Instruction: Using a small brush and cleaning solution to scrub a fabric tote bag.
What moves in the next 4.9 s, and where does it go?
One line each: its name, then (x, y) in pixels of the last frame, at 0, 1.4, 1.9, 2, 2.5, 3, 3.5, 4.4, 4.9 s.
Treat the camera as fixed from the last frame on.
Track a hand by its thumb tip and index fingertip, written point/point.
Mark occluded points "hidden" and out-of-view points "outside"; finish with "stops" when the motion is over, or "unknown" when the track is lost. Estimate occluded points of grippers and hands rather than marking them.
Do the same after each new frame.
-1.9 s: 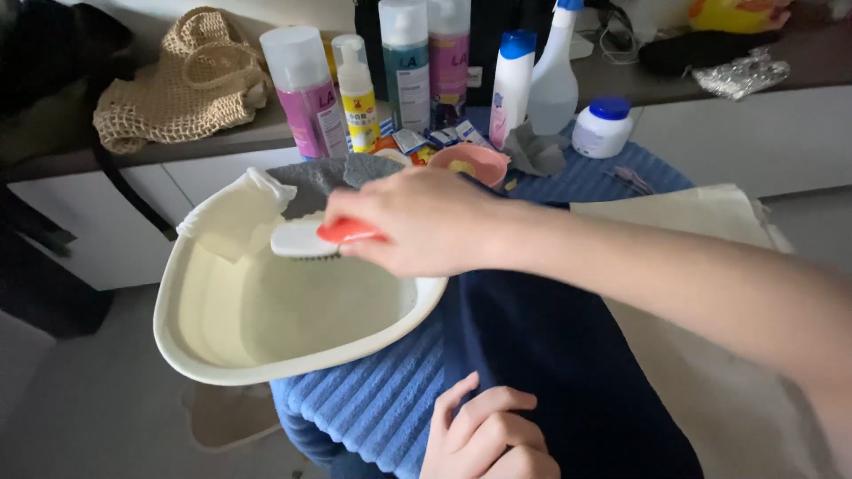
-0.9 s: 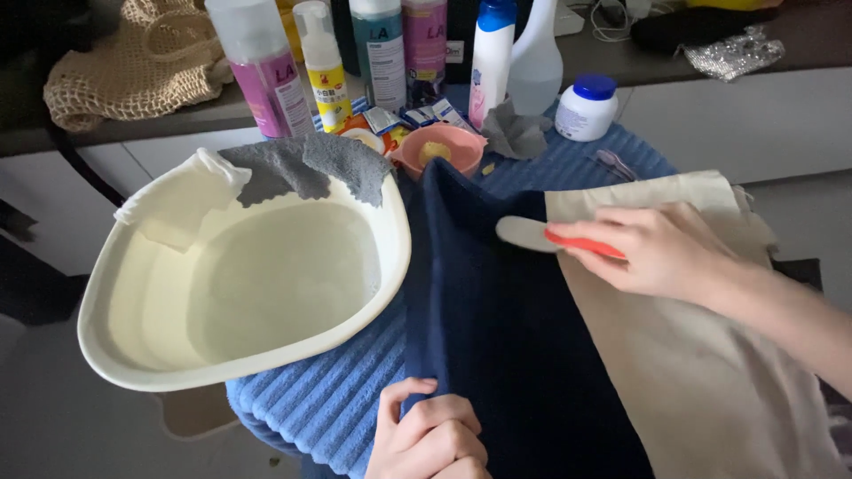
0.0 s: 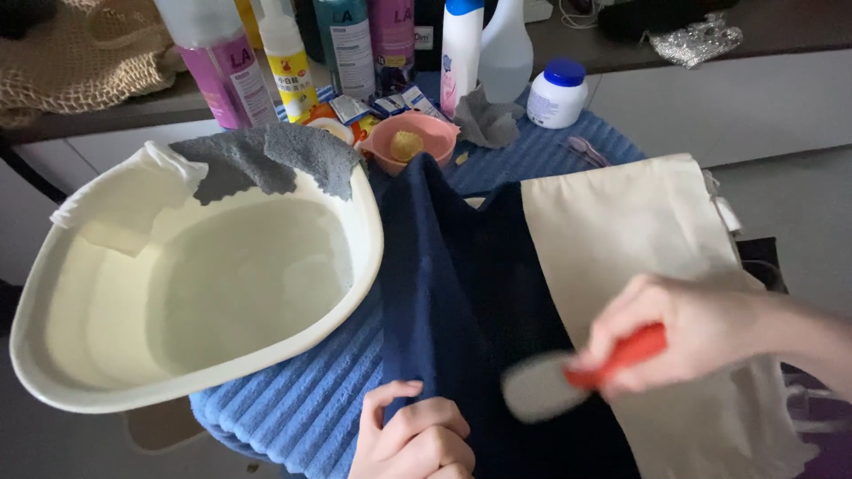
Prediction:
white scrub brush with red handle: (583, 373) (585, 427) (539, 186) (536, 220) (540, 283) (562, 342) (549, 259) outside (518, 376)
navy and cream fabric tote bag: (570, 326) (568, 324) (569, 329) (573, 334) (559, 312) (569, 331) (572, 339) (579, 354) (577, 350)
left hand: (455, 435)/(465, 468) (457, 433)/(467, 465) (456, 438)/(456, 473) (460, 446)/(463, 462) (437, 418)/(463, 455) (454, 436)/(456, 473) (460, 454)/outside outside (455, 470)/outside
right hand: (607, 395)/(594, 382) (616, 451)/(594, 434) (551, 207)/(547, 185) (549, 237)/(538, 232) (563, 297)/(544, 285) (585, 367)/(573, 357) (568, 272)/(553, 262) outside (535, 388)/(515, 353)

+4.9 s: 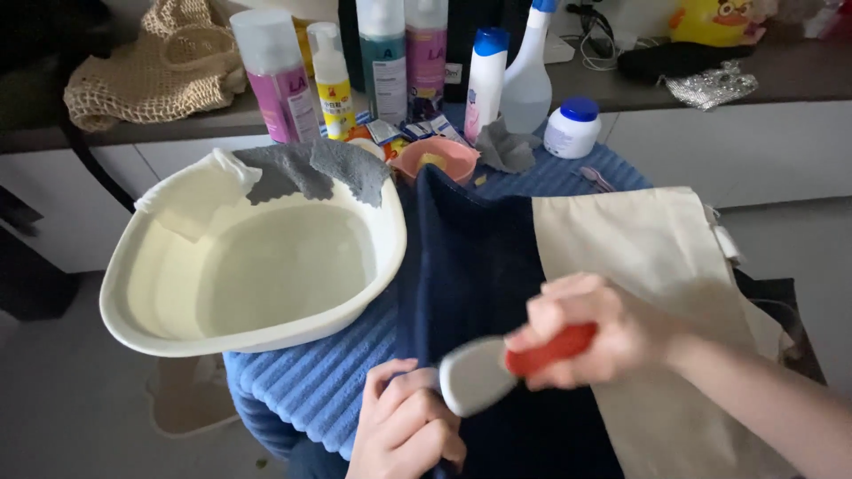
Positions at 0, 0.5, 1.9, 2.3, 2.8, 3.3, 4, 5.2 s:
white scrub brush with red handle: (516, 361) (499, 371) (543, 346) (543, 184) (562, 161) (373, 196) (270, 189) (473, 271)
navy and cream fabric tote bag: (567, 335) (543, 318) hidden (578, 325) (578, 317) (553, 313) (542, 323) (556, 332)
left hand: (455, 426)/(456, 450) (409, 423)/(419, 447) unknown
right hand: (531, 373)/(515, 339) (522, 388)/(506, 364) (559, 366)/(533, 326) (544, 210)/(562, 196) (572, 177)/(592, 181) (390, 208)/(378, 171) (286, 203)/(282, 186) (489, 288)/(445, 269)

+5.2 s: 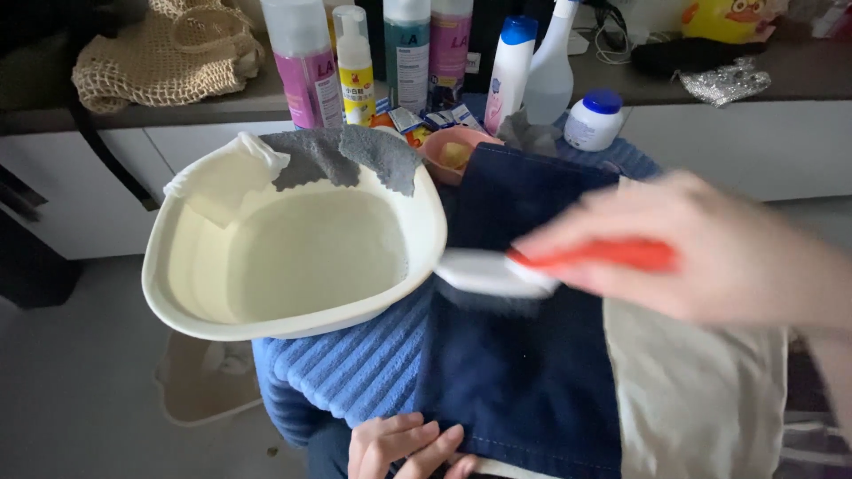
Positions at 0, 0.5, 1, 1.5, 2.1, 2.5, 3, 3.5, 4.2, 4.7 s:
white scrub brush with red handle: (543, 263) (506, 313) (495, 379) (512, 359) (519, 389) (552, 425) (630, 423) (601, 364) (525, 405) (494, 334)
right hand: (560, 281)/(513, 261) (524, 347)/(494, 327) (513, 384)/(487, 374) (525, 371)/(499, 364) (541, 412)/(529, 405) (584, 463)/(555, 443) (653, 445)/(593, 410) (628, 371)/(579, 340) (553, 402)/(517, 376) (510, 353)/(493, 343)

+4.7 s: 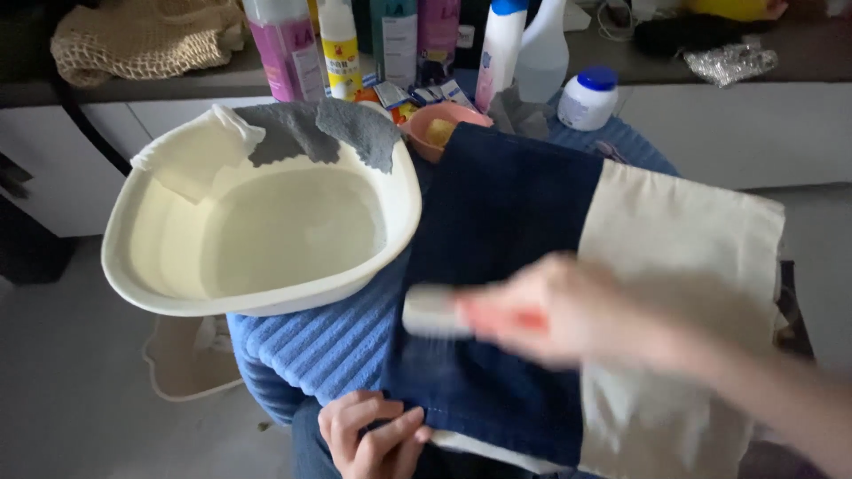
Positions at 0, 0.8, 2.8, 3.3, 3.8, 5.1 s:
white scrub brush with red handle: (469, 314) (461, 304) (328, 192) (290, 193) (286, 150) (551, 202)
right hand: (484, 333)/(468, 322) (482, 315)/(458, 298) (342, 204)/(318, 188) (291, 201)/(285, 190) (311, 170)/(296, 149) (570, 228)/(547, 205)

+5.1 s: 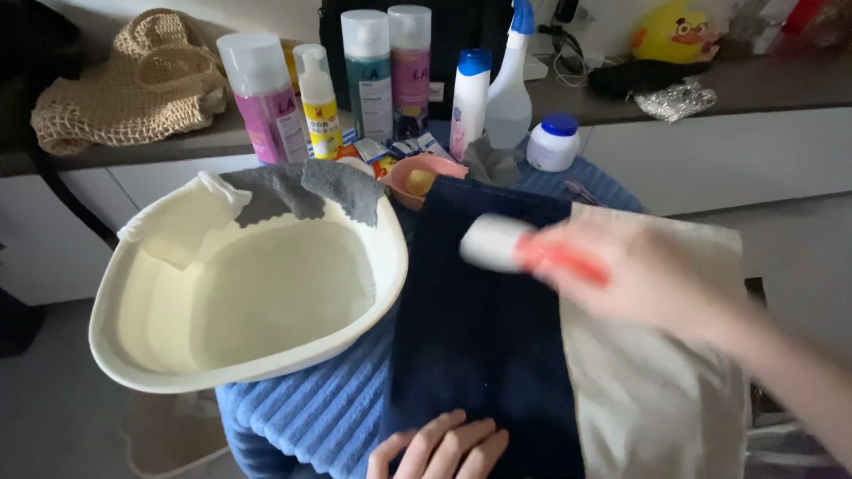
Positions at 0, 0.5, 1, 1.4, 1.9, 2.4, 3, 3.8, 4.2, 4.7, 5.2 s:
white scrub brush with red handle: (530, 253) (445, 291) (463, 262) (468, 209) (461, 231) (462, 366) (522, 205) (510, 302) (487, 321) (508, 395) (526, 373)
left hand: (499, 453)/(503, 431) (468, 453)/(507, 432) unknown
right hand: (550, 276)/(527, 255) (460, 290)/(451, 279) (470, 269)/(462, 259) (476, 231)/(473, 219) (470, 249)/(464, 240) (480, 367)/(468, 357) (527, 236)/(530, 223) (526, 323)/(521, 316) (500, 344)/(497, 340) (524, 399)/(509, 389) (539, 377)/(515, 358)

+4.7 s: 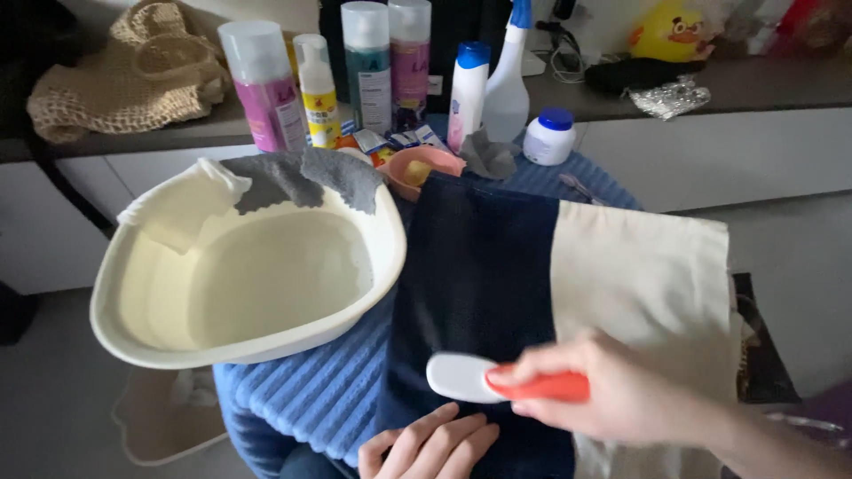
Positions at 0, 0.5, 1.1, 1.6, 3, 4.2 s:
white scrub brush with red handle: (502, 381) (520, 359) (533, 246) (507, 216) (558, 266) (506, 426)
left hand: (449, 427)/(493, 421) (445, 429)/(490, 422) (522, 470)/(491, 430) (519, 463)/(490, 428) (506, 463)/(492, 426) (495, 476)/(458, 465)
right hand: (517, 384)/(503, 375) (532, 363)/(509, 345) (531, 262)/(529, 256) (515, 226)/(507, 216) (574, 286)/(559, 276) (540, 454)/(503, 423)

